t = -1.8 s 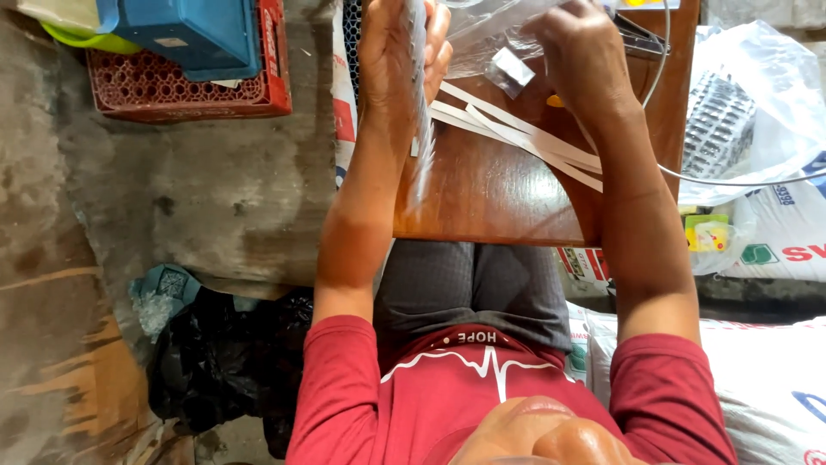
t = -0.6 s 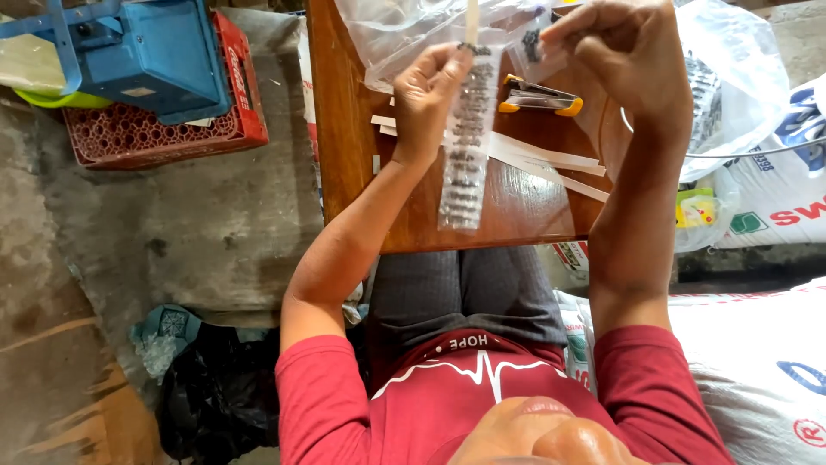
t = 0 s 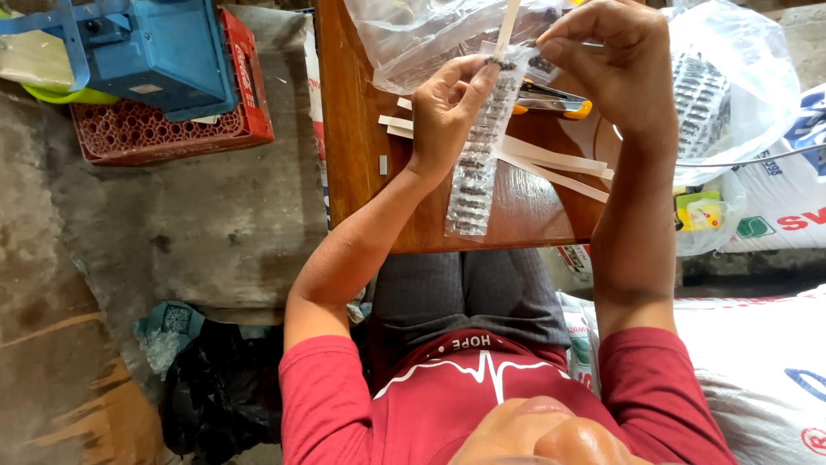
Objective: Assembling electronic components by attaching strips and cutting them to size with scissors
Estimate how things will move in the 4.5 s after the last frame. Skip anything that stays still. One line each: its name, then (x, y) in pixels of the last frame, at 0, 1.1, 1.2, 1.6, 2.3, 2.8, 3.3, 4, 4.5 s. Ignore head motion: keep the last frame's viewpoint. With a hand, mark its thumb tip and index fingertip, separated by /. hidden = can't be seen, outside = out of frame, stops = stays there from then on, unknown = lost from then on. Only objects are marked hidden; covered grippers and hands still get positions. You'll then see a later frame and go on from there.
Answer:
strip of clear packets on a cardboard backing: (484, 139) (466, 127) (457, 125) (466, 136) (418, 204) (428, 221) (449, 225) (433, 218) (439, 219)
small clear packet with dark contents: (542, 62) (518, 70) (503, 75) (513, 63) hidden hidden hidden hidden hidden
left hand: (493, 74)/(495, 67) (459, 56)/(467, 55) (451, 47)/(458, 51) (452, 60)/(456, 37) (370, 153)/(366, 149) (392, 195)/(379, 168) (388, 223)/(383, 194) (350, 212)/(324, 182) (370, 231)/(348, 203)
right hand: (539, 42)/(547, 46) (540, 56)/(531, 47) (510, 57)/(505, 49) (537, 56)/(536, 70) (474, 222)/(466, 220) (498, 217)/(480, 219) (538, 221)/(504, 217) (530, 229)/(495, 213) (515, 227)/(523, 212)

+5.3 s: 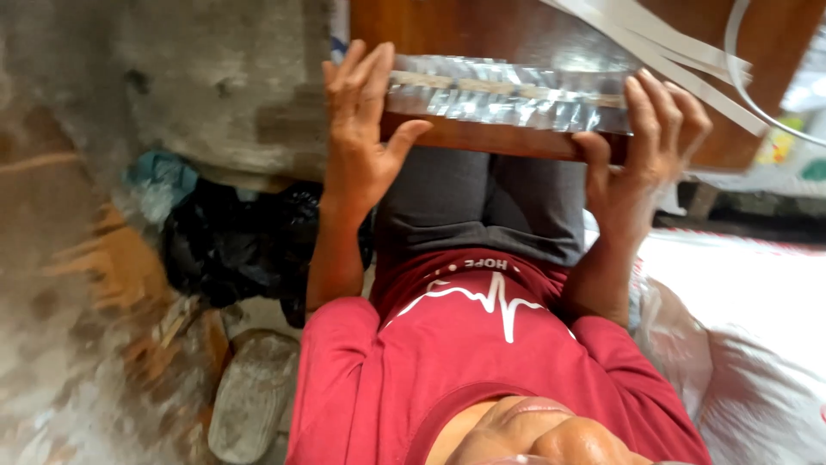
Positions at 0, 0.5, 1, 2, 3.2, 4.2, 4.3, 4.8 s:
strip of clear packets on a cardboard backing: (506, 93) (495, 93) (520, 84) (519, 95) (526, 95) stops
left hand: (430, 117)/(387, 54) (425, 114)/(390, 60) (429, 145)/(406, 103) (441, 134)/(417, 79) (477, 145)/(455, 86) (508, 149)/(502, 91) (512, 151)/(503, 90) (534, 151)/(540, 94)
right hand: (581, 130)/(630, 84) (583, 124)/(606, 92) (652, 145)/(656, 130) (629, 170)/(649, 140) (628, 169)/(642, 140) (629, 171)/(631, 141) stops

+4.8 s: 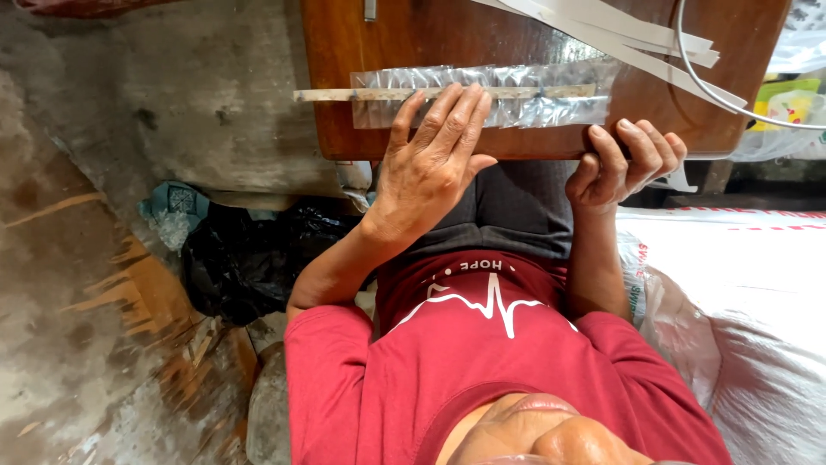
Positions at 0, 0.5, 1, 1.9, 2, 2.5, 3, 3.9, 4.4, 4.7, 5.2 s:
strip of clear packets on a cardboard backing: (480, 94) (480, 96) (475, 97) (472, 101) (460, 107) (455, 185) (527, 177) (515, 133) (536, 133) (527, 136) (461, 95)
left hand: (496, 151)/(488, 96) (505, 154)/(493, 95) (537, 156)/(532, 98) (481, 175)/(472, 105) (450, 172)/(430, 104) (410, 189)/(425, 181) (533, 225)/(545, 174) (515, 108)/(519, 45) (534, 118)/(540, 61) (526, 114)/(528, 51) (439, 80)/outside
right hand: (598, 159)/(594, 131) (596, 159)/(595, 129) (596, 160)/(595, 130) (542, 202)/(603, 137) (490, 196)/(529, 128) (500, 198)/(481, 175) (538, 202)/(542, 183) outside outside outside outside

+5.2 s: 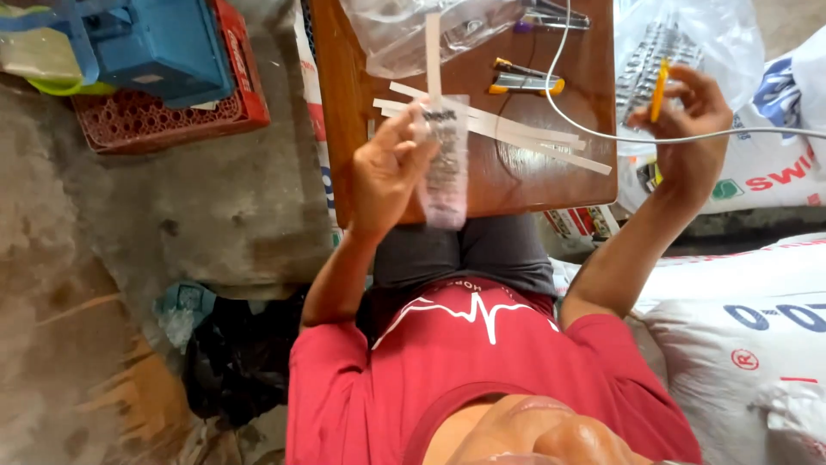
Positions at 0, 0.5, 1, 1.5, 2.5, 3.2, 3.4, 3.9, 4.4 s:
strip of clear packets on a cardboard backing: (444, 158) (421, 159) (410, 159) (412, 153) (405, 149) (405, 146) (414, 140) (463, 139) (492, 158)
yellow-handled scissors: (659, 85) (536, 269) (501, 161) (504, 138) (502, 138) (491, 159) (491, 156) (499, 160) hidden
left hand: (433, 148)/(421, 107) (425, 144)/(431, 108) (426, 125)/(432, 95) (431, 124)/(442, 98) (426, 115)/(441, 93) (415, 99)/(415, 66) (416, 100)/(415, 65) (460, 103)/(457, 63) (483, 105)/(487, 68)
right hand: (652, 101)/(670, 73) (538, 258)/(532, 229) (499, 190)/(504, 165) (504, 157)/(506, 140) (506, 154)/(506, 139) (507, 168)/(512, 165) (504, 170)/(506, 163) (505, 163)/(498, 159) (492, 194)/(503, 153)

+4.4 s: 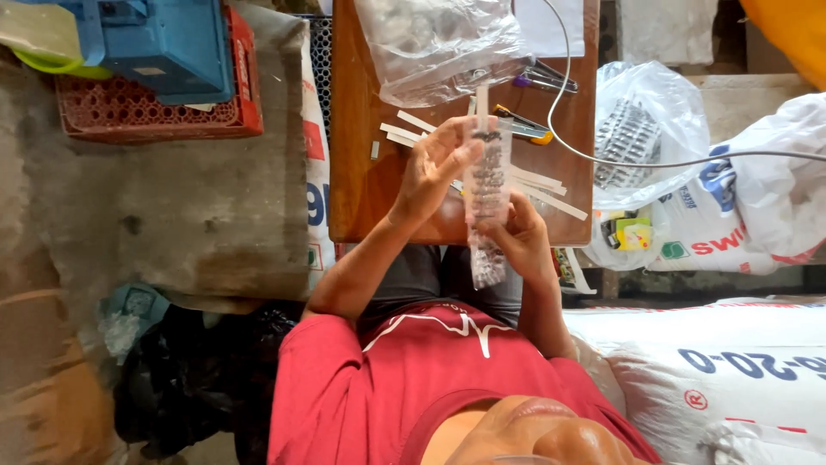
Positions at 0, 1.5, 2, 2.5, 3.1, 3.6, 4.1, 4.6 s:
strip of clear packets on a cardboard backing: (487, 194) (549, 175) (622, 260) (678, 224) (648, 135) (635, 136) (638, 138) (637, 145)
left hand: (488, 146)/(495, 115) (561, 156)/(558, 103) (536, 214)/(553, 182) (472, 208)/(482, 200) (481, 173)/(490, 166) stops
right hand: (480, 227)/(494, 192) (518, 225)/(558, 180) (626, 272)/(625, 248) (719, 225)/(716, 187) (663, 130)/(649, 123) (651, 126)/(633, 121) (627, 129)/(644, 125) (632, 136)/(653, 134)

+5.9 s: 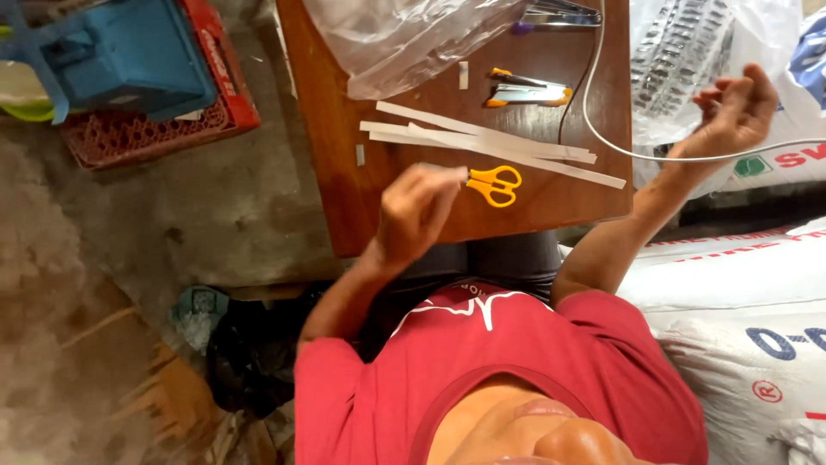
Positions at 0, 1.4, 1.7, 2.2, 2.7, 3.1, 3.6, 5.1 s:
small white cardboard piece: (463, 75) hidden hidden (603, 188) (589, 185) hidden hidden hidden
left hand: (458, 182)/(464, 175) (484, 69)/(499, 54) (580, 220)/(594, 212) (597, 217)/(621, 200) (584, 207)/(603, 186) (584, 214)/(607, 185) (581, 189)/(612, 160) (593, 255)/(605, 244)
right hand: (745, 80)/(749, 69) (662, 196)/(661, 185) (570, 222)/(591, 207) (601, 216)/(612, 210) (571, 228)/(595, 209) (576, 214)/(600, 203) (585, 185)/(599, 179) (615, 10)/(614, 19)

